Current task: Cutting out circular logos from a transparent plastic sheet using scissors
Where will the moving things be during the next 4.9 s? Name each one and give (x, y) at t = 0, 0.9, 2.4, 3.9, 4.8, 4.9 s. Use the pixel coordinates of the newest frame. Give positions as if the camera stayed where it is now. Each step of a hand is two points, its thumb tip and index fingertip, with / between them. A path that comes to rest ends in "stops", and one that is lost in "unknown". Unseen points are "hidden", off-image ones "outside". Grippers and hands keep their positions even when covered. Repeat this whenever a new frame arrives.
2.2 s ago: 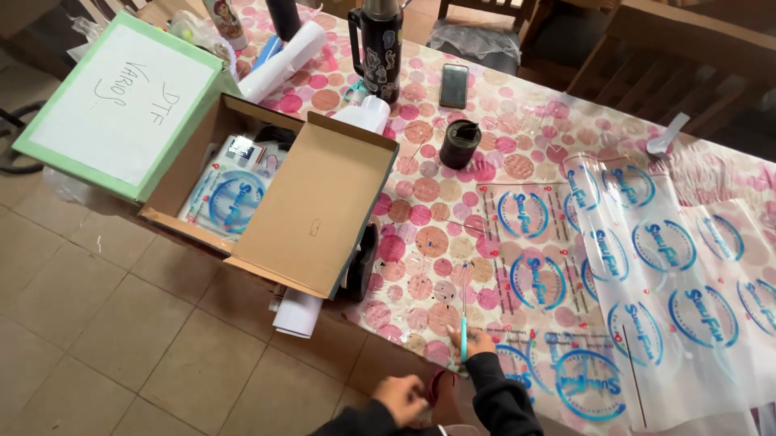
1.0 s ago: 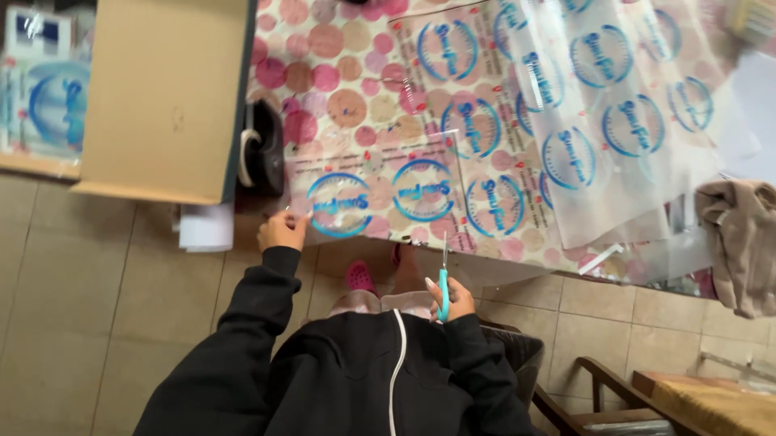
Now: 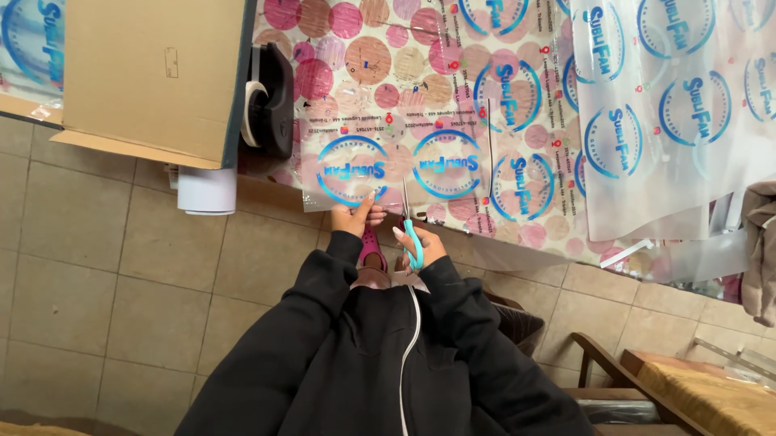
turquoise-handled scissors: (410, 230) (408, 228) (408, 210) (419, 203) (429, 200) (429, 199)
small clear logo cutout: (352, 168) (354, 171) (357, 193) (355, 223) outside (18, 46)
small clear logo cutout: (446, 162) (449, 168) (460, 190) (455, 207) stops
left hand: (373, 196)/(375, 204) (373, 199)/(376, 208) (376, 221)/(379, 237) (358, 260)/(340, 270) (40, 73)/(24, 88) (52, 77)/(16, 86)
right hand: (395, 232)/(398, 245) (389, 233)/(398, 245) (390, 210)/(396, 225) (400, 203)/(411, 214) (409, 201)/(422, 212) (408, 199)/(419, 212)

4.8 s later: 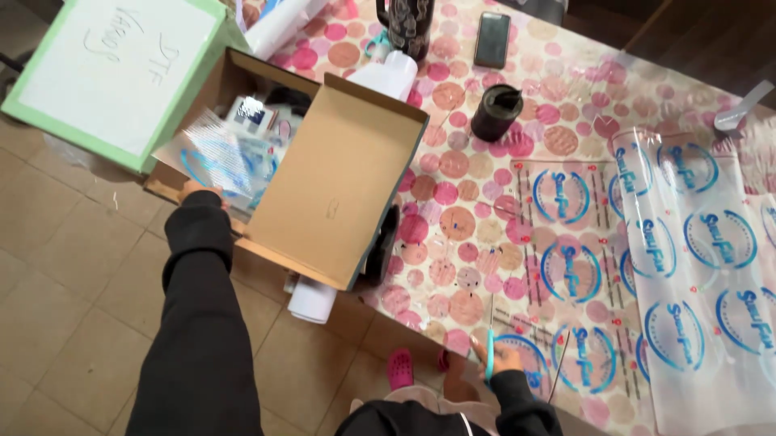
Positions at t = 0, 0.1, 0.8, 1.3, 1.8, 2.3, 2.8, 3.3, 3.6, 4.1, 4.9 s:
turquoise-handled scissors: (490, 345) (490, 344) (477, 345) (501, 368) (490, 412) (482, 420) (476, 417) (478, 415) stops
small clear logo cutout: (212, 157) (220, 170) (231, 185) hidden hidden hidden hidden hidden hidden hidden hidden
small clear logo cutout: (521, 356) (521, 356) (521, 356) (525, 364) (449, 324) (449, 328) (461, 335) (465, 347) (462, 346) (465, 350) (464, 352)
left hand: (223, 187)/(207, 194) (228, 190)/(202, 192) (420, 393)/(421, 392) (476, 380)/(474, 376) (402, 334)/(396, 330) (446, 363)/(442, 355) (455, 366)/(454, 369) (456, 378)/(456, 383) stops
right hand: (471, 341)/(481, 355) (471, 339)/(479, 355) (460, 343)/(471, 348) (482, 361)/(498, 359) (480, 422)/(479, 410) (471, 427)/(470, 422) (468, 420)/(461, 420) (471, 416)/(463, 416) stops

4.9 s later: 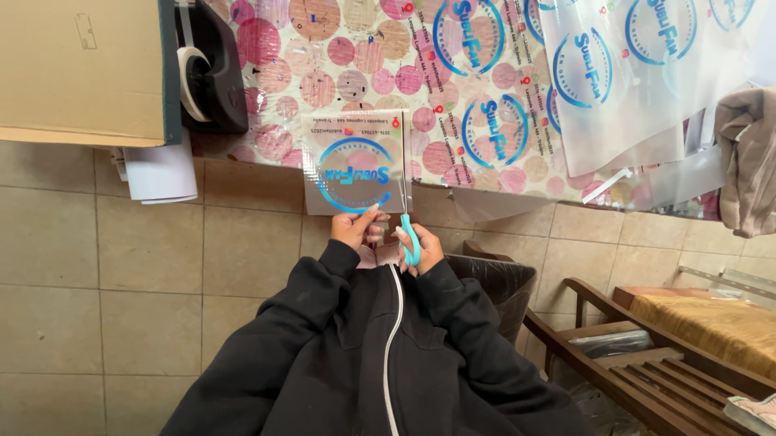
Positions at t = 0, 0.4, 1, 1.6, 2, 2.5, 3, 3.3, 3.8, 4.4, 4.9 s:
turquoise-handled scissors: (407, 226) (404, 222) (408, 210) (407, 207) (412, 202) (413, 197) (421, 186) (419, 186) (418, 188) (429, 186) (436, 194)
small clear logo cutout: (354, 171) (353, 175) (358, 176) (360, 178) (365, 181) (365, 183) (371, 188) (370, 187) (345, 186) outside outside
left hand: (378, 207)/(381, 212) (377, 210)/(379, 216) (380, 213)/(383, 220) (381, 214)/(383, 220) (382, 219)/(384, 225) (383, 221)/(385, 227) (386, 230)/(388, 234) (388, 227)/(389, 232) (345, 225)/(342, 230) outside outside
right hand: (398, 229)/(394, 235) (393, 227)/(392, 230) (399, 214)/(396, 220) (395, 212)/(396, 217) (402, 205)/(400, 211) (398, 203)/(400, 207) (408, 186)/(406, 196) (403, 188)/(406, 194) (397, 191)/(407, 193) (412, 189)/(427, 200) (418, 192)/(419, 199)

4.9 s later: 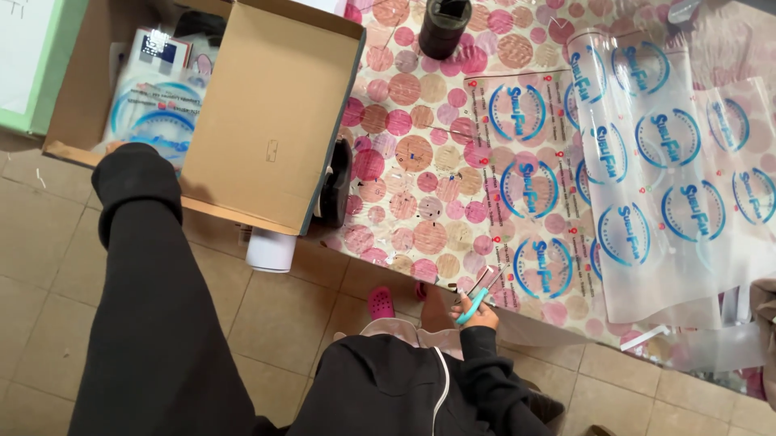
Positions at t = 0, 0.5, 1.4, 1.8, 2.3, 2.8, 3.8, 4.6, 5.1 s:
turquoise-handled scissors: (477, 299) (477, 299) (755, 344) outside outside (570, 208) (479, 349) (480, 318) (477, 317)
large clear sheet of blue logos: (529, 189) (529, 189) (529, 189) (521, 185) (510, 160) (482, 142) (490, 134) stops
beige knitted cloth: (766, 333) (766, 333) (766, 333) outside outside outside stops
left hand: (123, 102)/(123, 114) (133, 136)/(126, 128) (452, 298)/(449, 286) (499, 328)/(486, 326) (461, 285)/(455, 294) (428, 200)/(415, 200) (427, 272)/(419, 269) (421, 273)/(417, 268) (420, 273)/(414, 269)
right hand: (461, 294)/(460, 300) (461, 297)/(459, 301) (724, 328)/(724, 333) outside outside (552, 226)/(586, 202) (478, 353)/(474, 346) (477, 323)/(472, 315) (471, 322)/(469, 315)

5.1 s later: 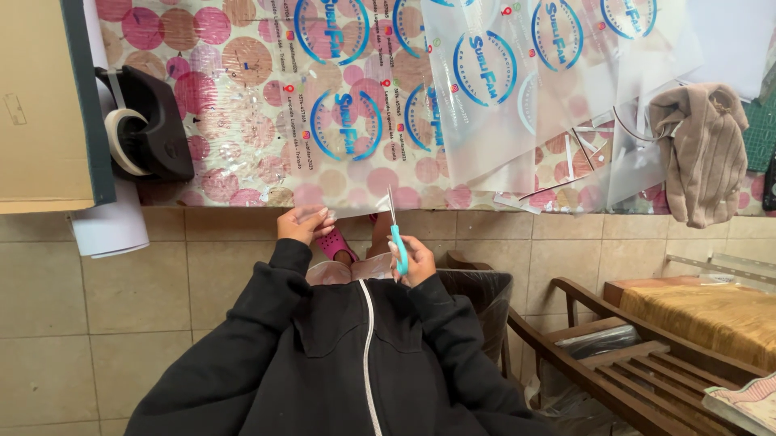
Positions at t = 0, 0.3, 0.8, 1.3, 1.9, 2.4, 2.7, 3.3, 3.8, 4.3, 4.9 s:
turquoise-handled scissors: (396, 236) (395, 227) (391, 222) (391, 208) (390, 197) (390, 188) (389, 181) (391, 165) (389, 151) (387, 141) (382, 129)
right hand: (390, 245)/(389, 237) (391, 233)/(389, 231) (385, 232)/(387, 225) (386, 213)/(386, 211) (385, 202)/(386, 200) (383, 192)/(385, 190) (381, 183)/(384, 183) (380, 169)/(383, 168) (382, 157)/(385, 158) (379, 148)/(383, 147) (372, 134)/(378, 135)

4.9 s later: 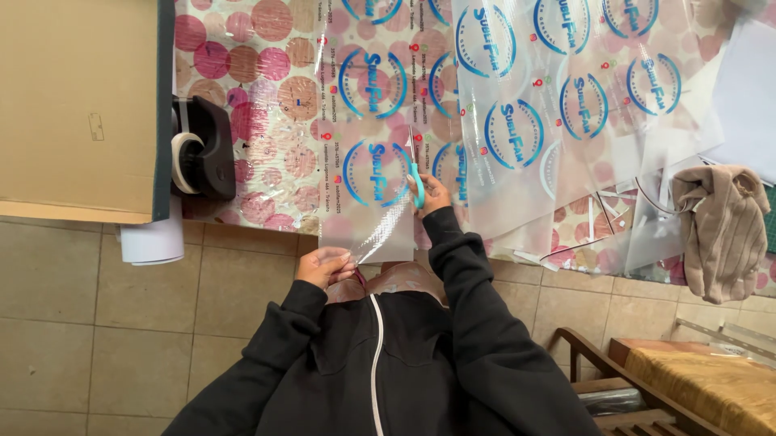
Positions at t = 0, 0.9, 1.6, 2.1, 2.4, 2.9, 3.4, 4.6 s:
turquoise-handled scissors: (415, 173) (415, 149) (411, 139) (409, 131) (409, 123) (408, 120) (409, 105) (403, 85)
large clear sheet of blue logos: (372, 84) (370, 86) (369, 90) (368, 89) (369, 92) (367, 92) (368, 95) (365, 101)
left hand: (348, 257)/(346, 251) (349, 263)/(347, 258) (347, 266)/(345, 261) (346, 267)/(344, 262) (348, 270)/(346, 265) (348, 270)/(346, 265) (350, 273)/(348, 270) (349, 282)/(349, 279)
right hand: (406, 177)/(410, 178) (407, 152)/(409, 156) (403, 137)/(407, 140) (402, 132)/(406, 135) (402, 126)/(406, 128) (400, 120)/(406, 123) (399, 108)/(403, 111) (393, 81)/(396, 89)

